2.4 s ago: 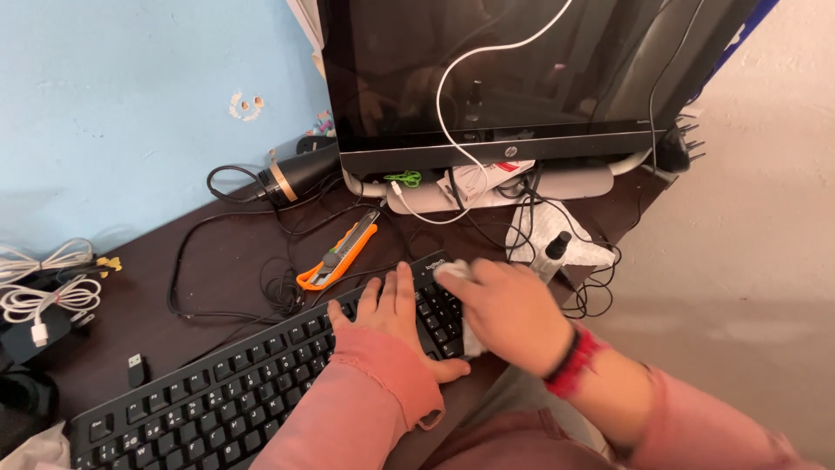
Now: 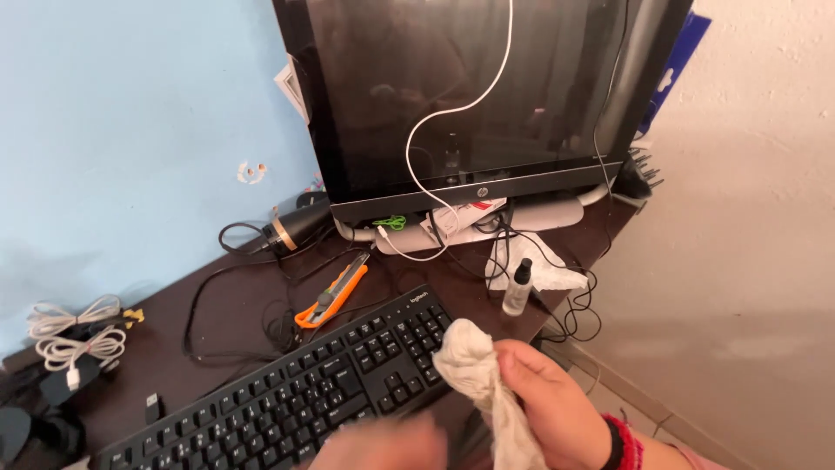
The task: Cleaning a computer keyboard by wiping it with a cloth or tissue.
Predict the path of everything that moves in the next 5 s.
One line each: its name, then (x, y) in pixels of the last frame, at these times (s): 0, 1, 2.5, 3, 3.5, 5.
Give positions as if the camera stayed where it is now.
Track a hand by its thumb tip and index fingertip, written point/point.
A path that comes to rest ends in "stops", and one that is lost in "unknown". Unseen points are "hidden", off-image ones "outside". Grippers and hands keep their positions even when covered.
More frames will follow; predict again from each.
crumpled white cleaning wipe: (485, 385) (494, 469) hidden (423, 361) (426, 361) (423, 306)
left hand: (438, 446)/(422, 451) outside/(473, 420) (426, 394)/(374, 313) (422, 395)/(369, 312) stops
right hand: (502, 355)/(478, 360) (482, 464)/(466, 421) (397, 428)/(394, 339) (454, 405)/(427, 379) (397, 332)/(396, 334) (387, 354)/(381, 333)

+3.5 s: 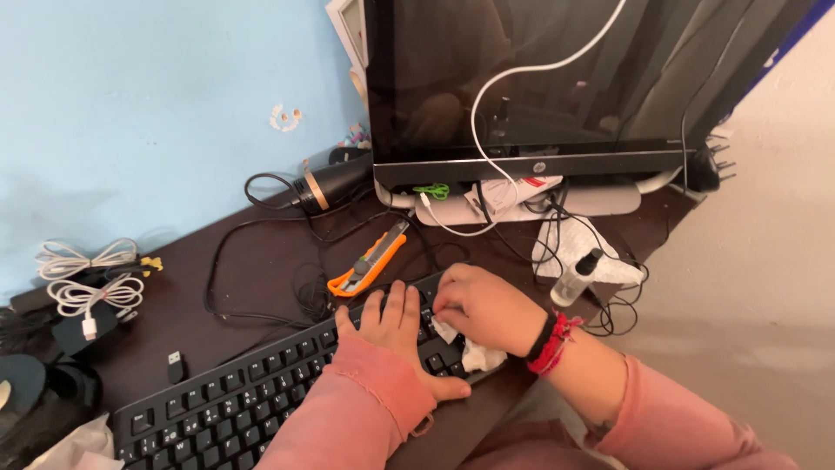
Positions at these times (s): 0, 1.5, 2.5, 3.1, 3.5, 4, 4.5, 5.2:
crumpled white cleaning wipe: (470, 347) (471, 288) (439, 265) (521, 312) (486, 359) (460, 313) (475, 336) (514, 395)
right hand: (440, 313)/(438, 315) (428, 336)/(422, 312) (414, 338)/(416, 280) (492, 380)/(509, 327) (479, 466)/(465, 389) (418, 423)/(423, 325) (441, 445)/(442, 346) (548, 397)/(517, 391)

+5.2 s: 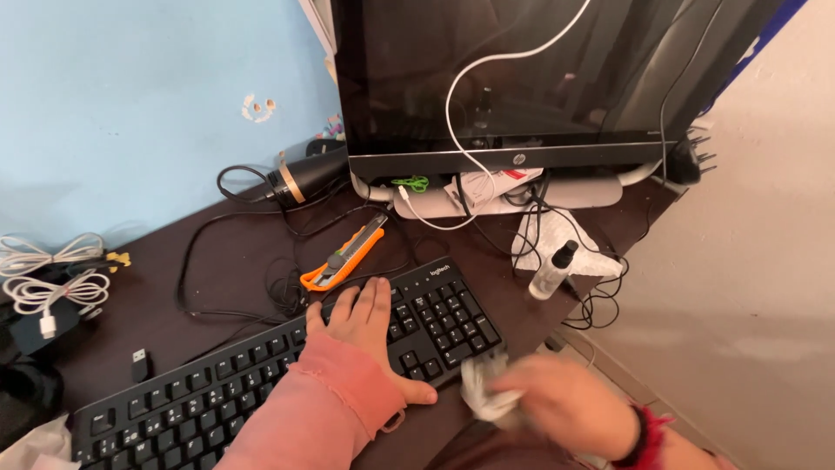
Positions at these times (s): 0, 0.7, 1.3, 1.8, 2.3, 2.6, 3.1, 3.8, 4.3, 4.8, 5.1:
crumpled white cleaning wipe: (487, 389) (475, 273) (431, 257) (429, 259) (429, 263) (432, 268) (420, 253) (425, 257) (426, 247) (435, 245) (443, 249)
left hand: (437, 396)/(382, 280) (417, 368)/(411, 328) (422, 354)/(411, 329) (426, 357)/(414, 326) (421, 350)/(415, 322) (416, 348)/(414, 325) (413, 344)/(415, 327) (422, 349)/(415, 324) (417, 345)/(414, 323) stops
right hand: (520, 390)/(490, 385) (482, 302)/(493, 299) (424, 296)/(424, 277) (431, 272)/(420, 262) (422, 272)/(427, 271) (414, 307)/(423, 273) (417, 279)/(419, 288) (441, 260)/(441, 274) (423, 290)/(420, 295) (423, 291)/(418, 298) (426, 295)/(426, 300)

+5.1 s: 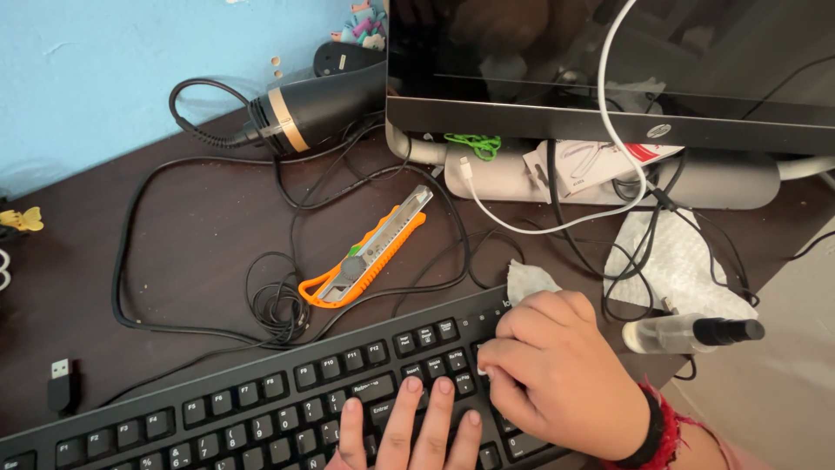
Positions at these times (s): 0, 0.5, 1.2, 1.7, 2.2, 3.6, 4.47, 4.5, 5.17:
crumpled white cleaning wipe: (526, 287) (534, 289) (523, 286) (533, 273) (538, 271) (547, 272) (573, 305) (575, 306) (580, 298)
left hand: (468, 429)/(471, 411) (461, 435)/(472, 408) (467, 434)/(473, 407) (464, 434)/(474, 408) (458, 428)/(475, 408) (476, 438)/(478, 405) (486, 440)/(481, 404) (485, 439)/(481, 406) (482, 430)/(483, 407)
right hand: (491, 361)/(489, 367) (505, 359)/(500, 363) (492, 356)/(488, 350) (498, 333)/(497, 342) (499, 335)/(497, 345) (517, 352)/(515, 366) (570, 353)/(547, 348) (571, 353)/(548, 347) (554, 357)/(530, 358)

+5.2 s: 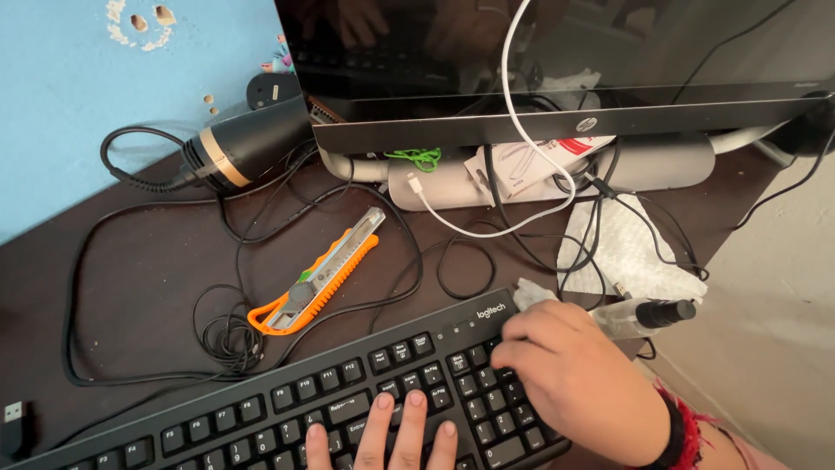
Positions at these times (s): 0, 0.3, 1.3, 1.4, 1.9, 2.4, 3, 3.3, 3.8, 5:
crumpled white cleaning wipe: (530, 298) (521, 303) (538, 314) (544, 321) (579, 401) (549, 355) (539, 469) (564, 375) (589, 455) outside
left hand: (452, 439)/(448, 418) (451, 437)/(445, 416) (452, 445)/(445, 415) (451, 446)/(445, 418) (443, 461)/(444, 432) outside/(446, 441) outside/(445, 436) outside/(445, 439) outside/(446, 438) outside
right hand: (512, 359)/(489, 362) (464, 370)/(463, 375) (534, 355)/(500, 331) (540, 360)/(502, 342) (554, 466)/(532, 437) (522, 400)/(495, 381) (562, 468)/(528, 443) (508, 428)/(494, 406) outside outside

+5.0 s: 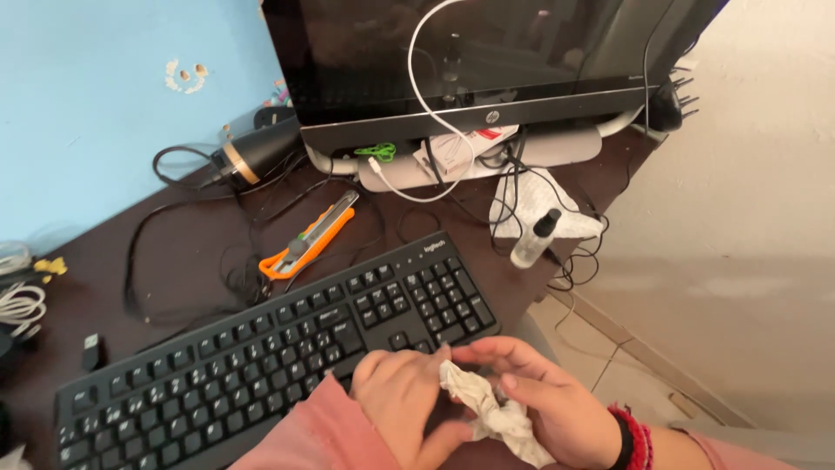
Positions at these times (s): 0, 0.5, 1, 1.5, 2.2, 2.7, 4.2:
crumpled white cleaning wipe: (493, 411) (483, 431) (515, 442) (491, 436) (488, 287) (437, 278) (478, 304)
left hand: (468, 417)/(450, 350) (412, 369)/(421, 358) outside/(483, 435) outside (445, 384)/(436, 344) (436, 373)/(433, 328) (440, 371)/(424, 326)
right hand: (507, 375)/(475, 347) (508, 458)/(494, 434) (569, 445)/(548, 469) outside/(540, 414) (486, 286)/(475, 272) (453, 270)/(436, 274) (484, 319)/(462, 325)

